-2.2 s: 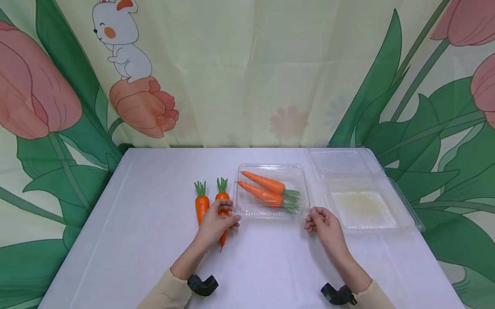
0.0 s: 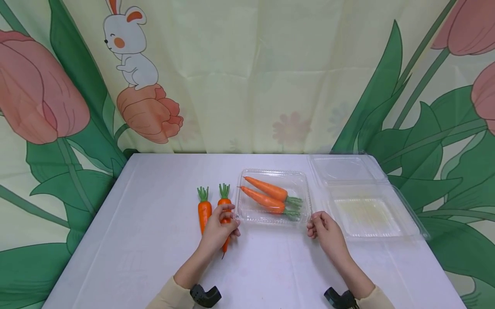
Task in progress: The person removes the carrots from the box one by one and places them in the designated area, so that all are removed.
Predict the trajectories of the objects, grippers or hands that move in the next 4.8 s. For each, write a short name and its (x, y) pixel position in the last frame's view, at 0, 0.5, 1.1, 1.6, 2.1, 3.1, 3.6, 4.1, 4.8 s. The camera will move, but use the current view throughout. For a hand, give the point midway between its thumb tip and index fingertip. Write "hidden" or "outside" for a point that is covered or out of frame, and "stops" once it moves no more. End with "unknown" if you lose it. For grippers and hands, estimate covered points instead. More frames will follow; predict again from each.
right hand: (316, 219) (314, 220) (315, 220) (316, 219) (316, 220) (322, 209) (319, 199) (316, 202) (316, 208)

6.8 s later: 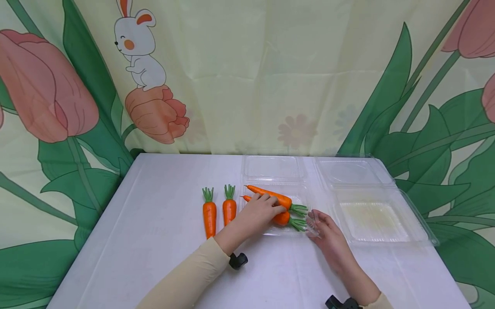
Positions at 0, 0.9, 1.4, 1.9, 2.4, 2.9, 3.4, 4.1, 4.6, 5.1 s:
orange carrot with green top: (271, 213) (262, 203) (231, 195) (209, 206) (194, 217) (194, 220) stops
left hand: (282, 216) (273, 208) (239, 196) (216, 203) (196, 208) (194, 210) (196, 213) (194, 207) (224, 192) (263, 192)
right hand: (318, 217) (319, 221) (319, 221) (319, 221) (319, 221) (320, 224) stops

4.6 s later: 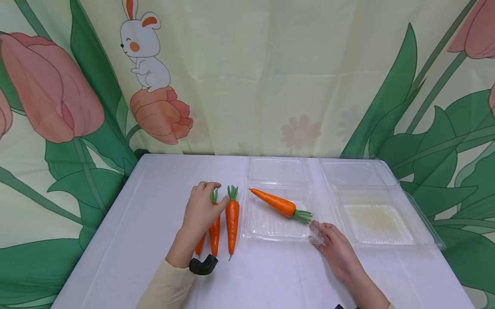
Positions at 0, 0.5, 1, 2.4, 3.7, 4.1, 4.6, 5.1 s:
orange carrot with green top: (278, 203) (278, 203) (278, 203) (279, 204) (253, 200) (231, 199) (197, 202) (182, 215)
left hand: (227, 193) (266, 193) (290, 205) (294, 209) (265, 196) (241, 189) (206, 190) (186, 202)

